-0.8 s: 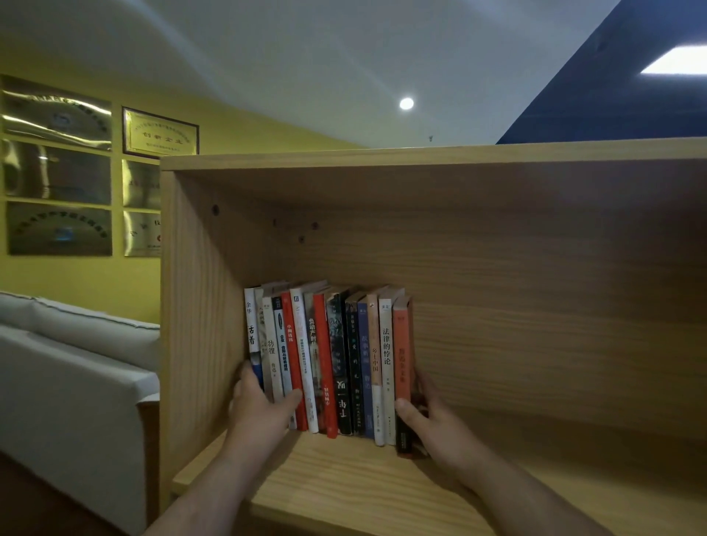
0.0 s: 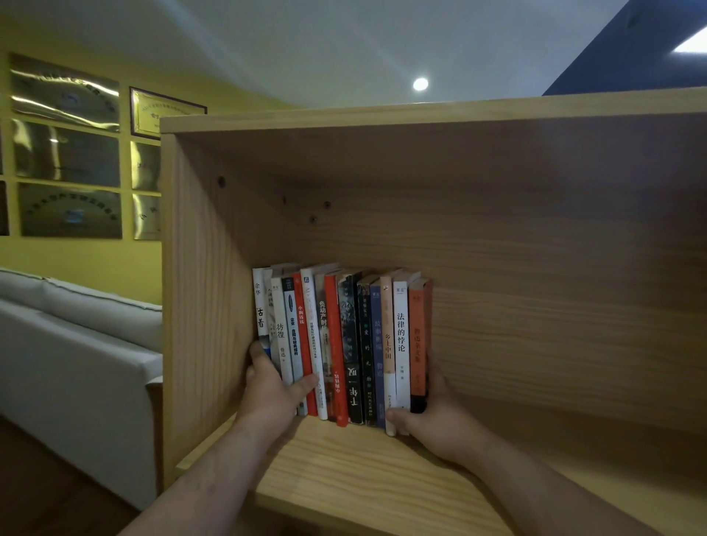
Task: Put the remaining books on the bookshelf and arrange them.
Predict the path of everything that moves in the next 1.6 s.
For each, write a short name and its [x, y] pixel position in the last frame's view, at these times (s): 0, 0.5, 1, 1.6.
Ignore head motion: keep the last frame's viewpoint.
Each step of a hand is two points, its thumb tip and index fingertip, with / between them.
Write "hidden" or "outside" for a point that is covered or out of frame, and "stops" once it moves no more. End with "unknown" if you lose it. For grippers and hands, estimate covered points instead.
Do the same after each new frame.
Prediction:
left hand: [312, 381]/[279, 345] [290, 362]/[284, 339] [311, 364]/[289, 339] [328, 397]/[290, 365]

